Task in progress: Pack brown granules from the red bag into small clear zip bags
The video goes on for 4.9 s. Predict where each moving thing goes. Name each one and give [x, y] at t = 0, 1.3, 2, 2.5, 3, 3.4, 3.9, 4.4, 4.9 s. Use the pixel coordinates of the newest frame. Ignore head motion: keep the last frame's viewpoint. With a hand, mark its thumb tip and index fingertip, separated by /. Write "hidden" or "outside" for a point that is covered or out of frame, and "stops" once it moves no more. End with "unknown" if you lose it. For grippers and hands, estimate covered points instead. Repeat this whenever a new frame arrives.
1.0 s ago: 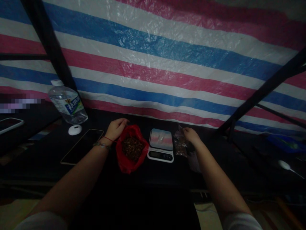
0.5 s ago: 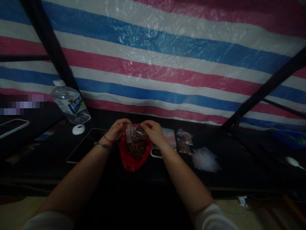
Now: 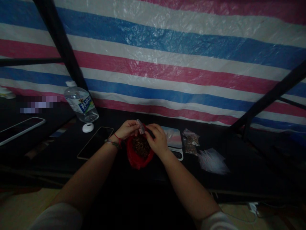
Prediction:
left hand: [141, 126]/[141, 128] [146, 130]/[145, 134] [145, 131]/[143, 135] [138, 126]/[138, 130] [135, 124]/[136, 127] [137, 128]/[138, 125] [135, 125]/[139, 118] stops
right hand: [147, 132]/[145, 126] [147, 133]/[144, 130] [153, 132]/[153, 135] [155, 127]/[153, 122] [155, 125]/[153, 124] [156, 125]/[156, 123] [149, 130]/[148, 127] [144, 134]/[143, 129] [148, 130]/[144, 127]

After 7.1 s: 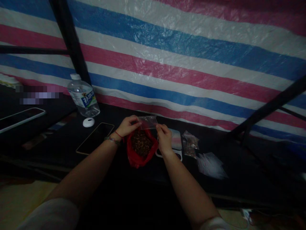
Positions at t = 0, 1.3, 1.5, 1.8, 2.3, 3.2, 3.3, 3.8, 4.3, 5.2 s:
small clear zip bag of granules: [148, 122] [212, 161] [209, 160] hidden hidden hidden hidden hidden hidden hidden
small clear zip bag of granules: [191, 139] [191, 139] [191, 139] [189, 138] [176, 126] [142, 126] [144, 126] [146, 129] [146, 129] [147, 126]
left hand: [142, 124]/[140, 125] [137, 119]/[137, 122] [136, 117]/[136, 122] [135, 117]/[136, 122] [136, 118]/[137, 122] [140, 123]/[139, 126] [142, 123]/[140, 126] [147, 129]/[146, 130] [147, 130]/[147, 131] [139, 127]/[140, 129]

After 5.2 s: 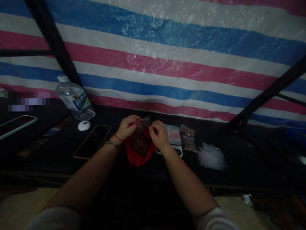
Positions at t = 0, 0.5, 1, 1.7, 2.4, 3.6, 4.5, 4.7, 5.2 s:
small clear zip bag of granules: [143, 125] [142, 123] [144, 124] [138, 130] [139, 133] [141, 129] [145, 130] [145, 127] [145, 132]
left hand: [136, 126]/[137, 128] [131, 118]/[132, 121] [136, 127]/[136, 127] [131, 123]/[131, 124] [132, 125]/[132, 127] [134, 124]/[134, 126] [135, 124]/[134, 125] [135, 123]/[134, 125] [134, 119]/[136, 120]
right hand: [150, 127]/[149, 131] [150, 126]/[151, 119] [154, 124]/[155, 120] [143, 132]/[139, 129] [144, 133]/[139, 129] [146, 133]/[144, 133] [150, 129]/[145, 122] [149, 128]/[147, 120] [151, 126]/[150, 120]

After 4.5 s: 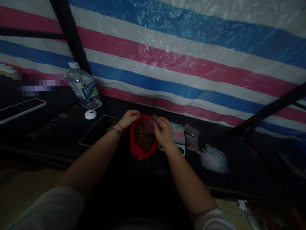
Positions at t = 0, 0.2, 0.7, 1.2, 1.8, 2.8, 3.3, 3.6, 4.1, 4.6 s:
small clear zip bag of granules: [150, 125] [151, 122] [150, 127] [153, 126] [219, 134] hidden hidden hidden hidden hidden
small clear zip bag of granules: [192, 145] [192, 145] [192, 145] [192, 145] [192, 145] [192, 137] [157, 117] [147, 117] [151, 118] [150, 117]
left hand: [140, 117]/[139, 119] [140, 117]/[140, 119] [141, 112]/[143, 114] [149, 124]/[145, 127] [144, 118]/[144, 119] [138, 110]/[142, 111] [140, 113]/[143, 113] [143, 115]/[143, 116] [145, 114]/[144, 115] [147, 116]/[146, 115]
right hand: [156, 124]/[152, 117] [155, 123]/[154, 115] [157, 121]/[157, 115] [159, 120]/[158, 118] [235, 131]/[231, 132] [196, 139]/[190, 136] [161, 115]/[159, 110] [153, 117]/[153, 115] [167, 117]/[164, 114] [150, 123]/[149, 117]

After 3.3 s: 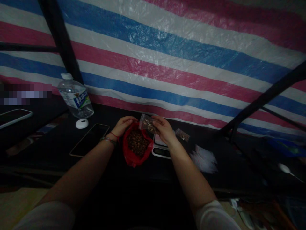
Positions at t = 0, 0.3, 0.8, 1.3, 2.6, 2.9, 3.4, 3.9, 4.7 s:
small clear zip bag of granules: [149, 124] [140, 124] [144, 125] [143, 124] [142, 127] [141, 127] [143, 128] stops
left hand: [133, 121]/[136, 121] [136, 123]/[136, 124] [138, 121]/[137, 122] [140, 123]/[139, 122] [142, 128]/[143, 129] [143, 129]/[143, 130] [144, 131]/[142, 135] [138, 128]/[138, 132] [128, 117]/[130, 123]
right hand: [152, 122]/[152, 117] [146, 124]/[146, 122] [158, 123]/[157, 121] [143, 130]/[142, 124] [140, 132]/[140, 127] [142, 131]/[140, 128] [145, 132]/[145, 134] [151, 129]/[148, 130] [152, 126]/[150, 124]

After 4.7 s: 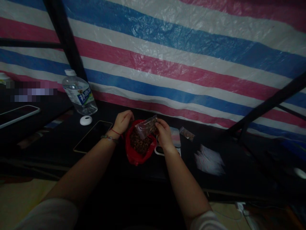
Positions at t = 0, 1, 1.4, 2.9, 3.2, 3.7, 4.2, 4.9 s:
small clear zip bag of granules: [146, 127] [141, 134] [142, 136] [149, 125] [149, 125] [148, 125] [147, 124] [147, 129]
left hand: [131, 114]/[133, 121] [136, 118]/[135, 125] [138, 120]/[135, 127] [143, 124]/[141, 126] [143, 125]/[141, 122] [142, 124]/[143, 117] [141, 123]/[140, 124] [143, 127]/[142, 128]
right hand: [155, 124]/[153, 122] [149, 130]/[144, 129] [149, 129]/[149, 132] [157, 122]/[156, 119] [157, 121]/[155, 125] [159, 121]/[156, 122] [156, 122]/[155, 124] [153, 124]/[153, 126]

